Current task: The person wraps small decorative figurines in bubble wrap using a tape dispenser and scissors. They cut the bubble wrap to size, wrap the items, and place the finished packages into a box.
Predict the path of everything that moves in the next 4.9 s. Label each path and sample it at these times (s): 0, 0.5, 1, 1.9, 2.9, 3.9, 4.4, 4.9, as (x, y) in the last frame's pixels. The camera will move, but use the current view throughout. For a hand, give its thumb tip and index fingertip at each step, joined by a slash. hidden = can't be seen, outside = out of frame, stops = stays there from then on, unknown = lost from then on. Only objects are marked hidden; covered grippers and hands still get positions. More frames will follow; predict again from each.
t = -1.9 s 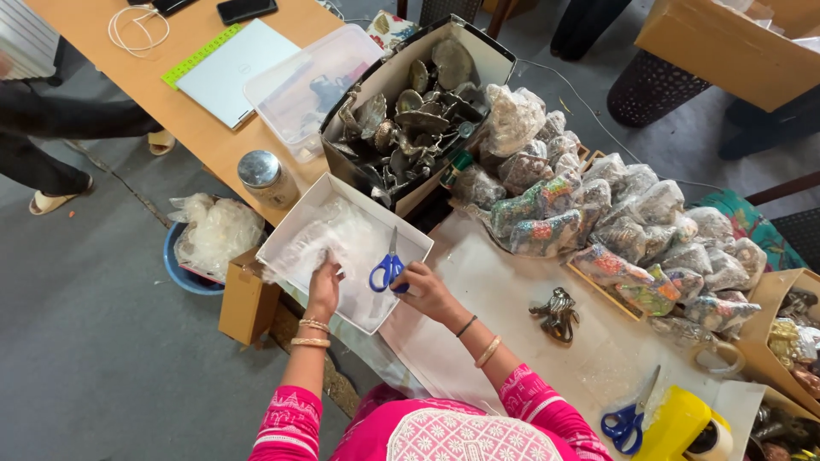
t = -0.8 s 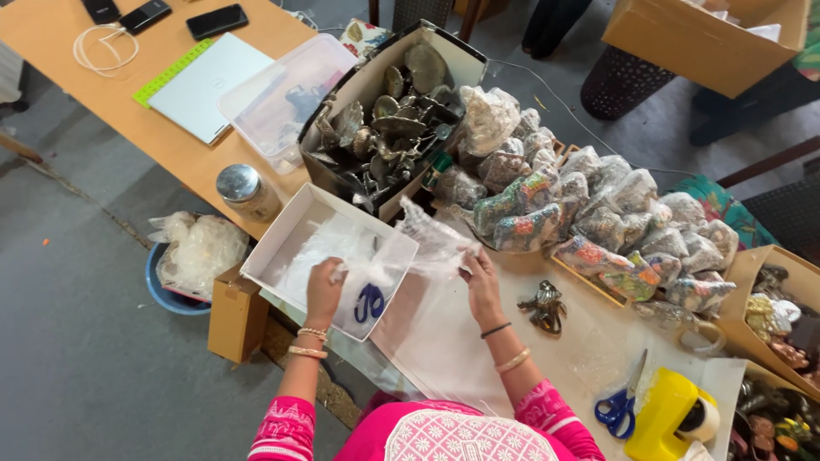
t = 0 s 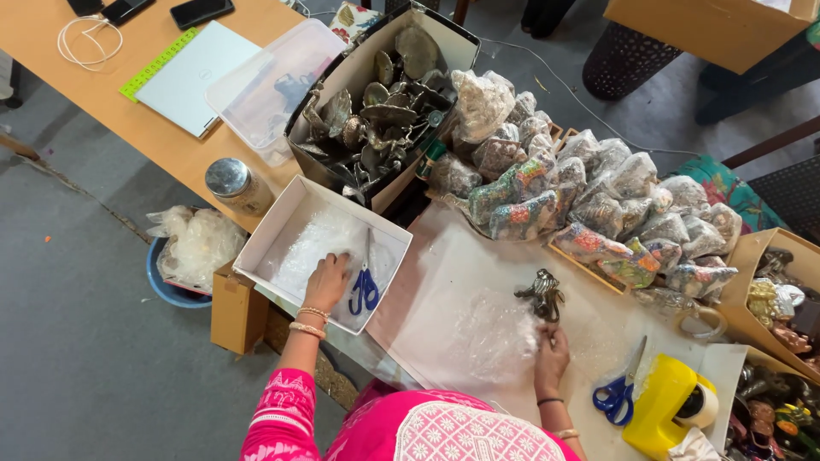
large clear bubble wrap sheet: (493, 333) (500, 335) (497, 340) (519, 348) (557, 381) (571, 361) (588, 367) (590, 349)
left hand: (349, 274)/(347, 257) (370, 281)/(354, 270) (351, 256)/(349, 258) (476, 354)/(494, 340) (538, 352)/(529, 345) (549, 337)/(547, 331) (568, 350)/(570, 341) (551, 308)/(555, 303)
right hand: (544, 332)/(542, 329) (526, 356)/(539, 346) (525, 364)/(527, 353) (507, 373)/(529, 359) (554, 383)/(553, 389) (553, 360)/(553, 369) (560, 363)/(556, 365) (566, 374)/(566, 371)

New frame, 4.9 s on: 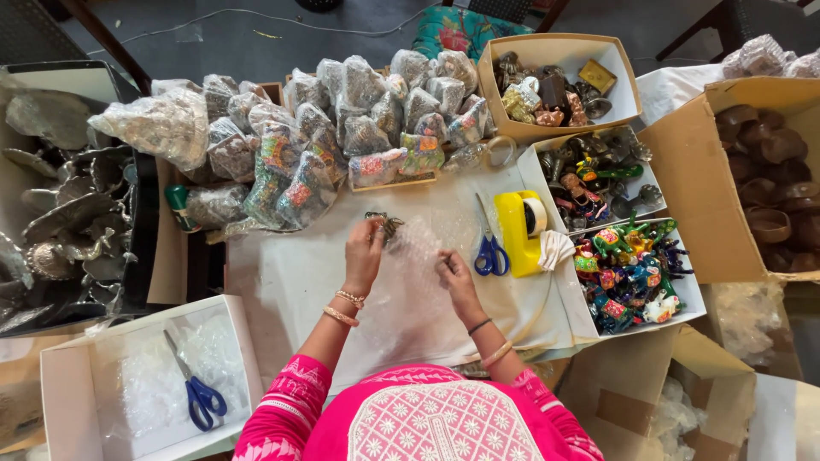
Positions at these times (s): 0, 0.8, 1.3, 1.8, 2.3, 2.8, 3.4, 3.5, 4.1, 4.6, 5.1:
blue-handled scissors: (489, 239) (489, 239) (479, 255) (484, 252) (511, 246) (507, 244) (528, 314) (507, 334) (477, 337) (484, 336) (473, 349)
large clear bubble wrap sheet: (413, 247) (389, 277) (380, 276) (384, 278) (384, 278) (384, 278) (384, 278) (384, 278) (390, 285) stops
small bubble wrap piece: (456, 230) (456, 230) (456, 230) (456, 230) (456, 230) (477, 250) (489, 219) stops
left hand: (380, 228)/(381, 221) (400, 296)/(394, 282) (427, 282)/(417, 258) (430, 288)/(419, 253) (428, 290)/(417, 258) (465, 262)/(465, 259) (449, 233)/(463, 217) (445, 235)/(457, 220) (428, 304)/(430, 266) (440, 299)/(439, 256) (442, 301)/(439, 256)
right hand: (436, 262)/(435, 259) (481, 264)/(482, 259) (475, 276)/(488, 253) (479, 267)/(492, 242) (497, 263)/(515, 243) (492, 264)/(510, 239) (514, 327)/(531, 310) (500, 349)/(506, 333) (480, 360)/(487, 341) (491, 356)/(497, 345) (469, 364)/(475, 360)

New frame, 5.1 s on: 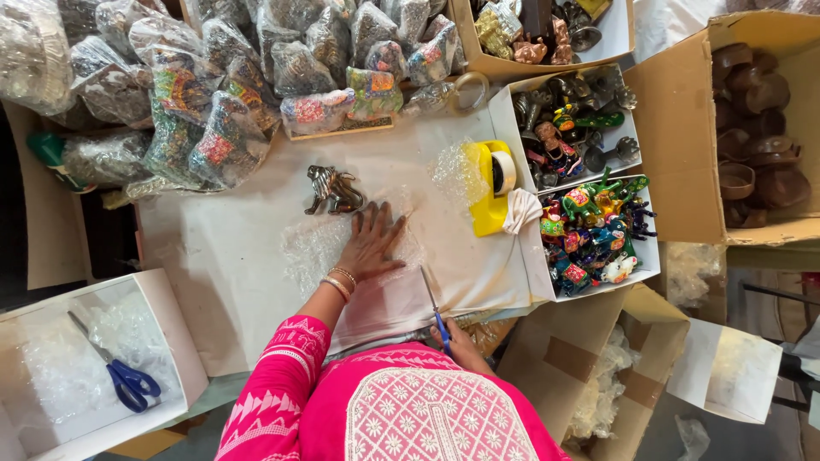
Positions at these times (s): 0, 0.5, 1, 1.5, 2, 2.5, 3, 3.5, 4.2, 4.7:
blue-handled scissors: (437, 315) (430, 303) (428, 296) (431, 305) (430, 301) (427, 290) (423, 279) (422, 267) (420, 254) (417, 241)
right hand: (433, 329)/(439, 321) (425, 319)/(435, 323) (422, 307)/(429, 315) (428, 321)/(433, 326) (426, 312)/(431, 320) (425, 303)/(431, 310) (421, 292)/(428, 300) (419, 279)/(427, 289) (411, 268)/(424, 272) (412, 257)/(425, 261)

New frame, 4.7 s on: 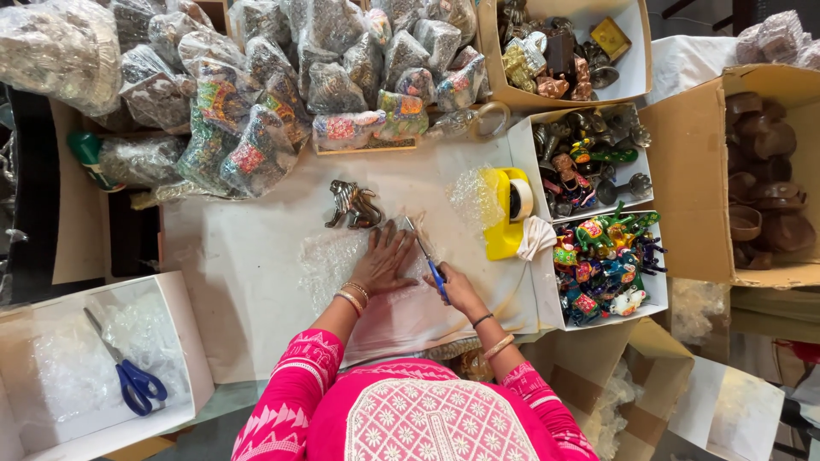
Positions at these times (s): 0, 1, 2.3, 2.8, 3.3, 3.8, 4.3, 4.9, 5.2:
blue-handled scissors: (430, 261) (424, 253) (428, 241) (431, 229) (456, 264) (436, 249) (436, 249) (435, 246) (438, 258)
left hand: (418, 285)/(412, 231) (417, 283)/(417, 234) (417, 283)/(417, 233) (417, 282)/(416, 233) (414, 274)/(405, 239) (407, 266)/(402, 244) (406, 269)/(402, 241) (397, 254)/(397, 233) (399, 256)/(397, 228)
right hand: (424, 277)/(437, 282) (418, 268)/(433, 273) (425, 257)/(442, 259) (424, 247)/(437, 244) (457, 287)/(472, 266) (447, 256)/(453, 248) (422, 196)/(423, 189) (442, 281)/(448, 255) (447, 285)/(448, 264)

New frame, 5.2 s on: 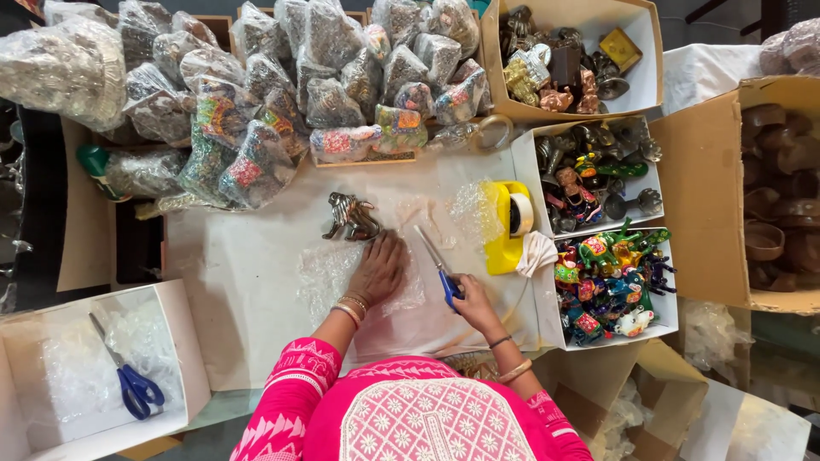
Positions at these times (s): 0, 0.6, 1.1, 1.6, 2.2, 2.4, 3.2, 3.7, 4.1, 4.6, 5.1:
blue-handled scissors: (441, 269) (439, 269) (430, 255) (451, 253) (452, 273) stops
thin bubble wrap offcut strip: (428, 220) (428, 220) (428, 220) (440, 211) (441, 205) (424, 190) (548, 282) (546, 281) (540, 279) (550, 292) (532, 282)
right hand: (448, 297)/(450, 275) (437, 286)/(446, 287) (431, 271)/(441, 274) (450, 267)/(458, 273) (449, 251)/(449, 222) (423, 213)/(420, 189) (562, 297)/(559, 286) (560, 292)/(564, 282) (532, 292)/(551, 280) (561, 298)/(560, 286) (523, 294)/(533, 276)

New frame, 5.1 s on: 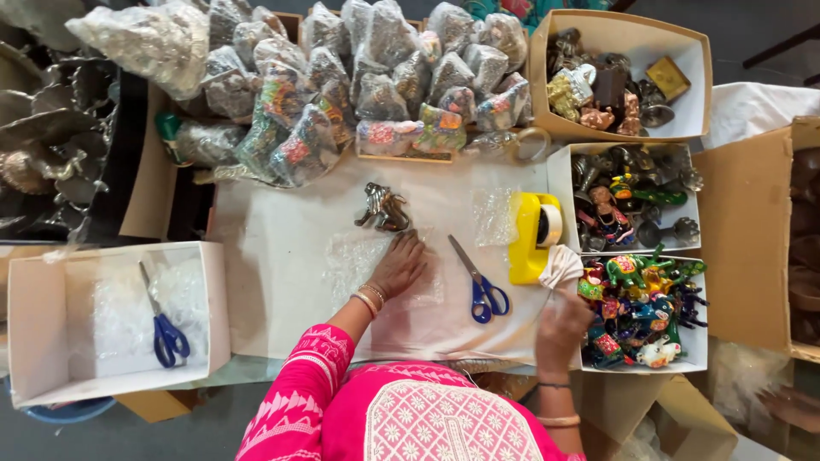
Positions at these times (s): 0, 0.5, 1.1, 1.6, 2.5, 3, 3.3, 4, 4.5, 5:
blue-handled scissors: (478, 279) (478, 279) (478, 279) (476, 280) (392, 305) (420, 295) (401, 316) (380, 308) (378, 300) (384, 310)
large clear bubble wrap sheet: (382, 268) (383, 267) (381, 270) (380, 267) (393, 264) (425, 260) (413, 257) stops
left hand: (424, 264)/(422, 243) (390, 241)/(389, 229) (310, 271)/(299, 252) (327, 262)/(321, 260) (339, 267)/(329, 245) (379, 260)/(375, 241) (356, 252)/(358, 244) (358, 255)/(352, 242) (358, 258)/(354, 245) (321, 249)/(314, 243)
right hand: (549, 307)/(561, 290) (408, 294)/(412, 252) (433, 283)/(441, 254) (478, 306)/(490, 286) (396, 327)/(389, 317) (428, 312)/(415, 306) (411, 328)/(398, 331) (387, 317)/(373, 328) (380, 312)/(372, 322) (390, 323)/(380, 330)

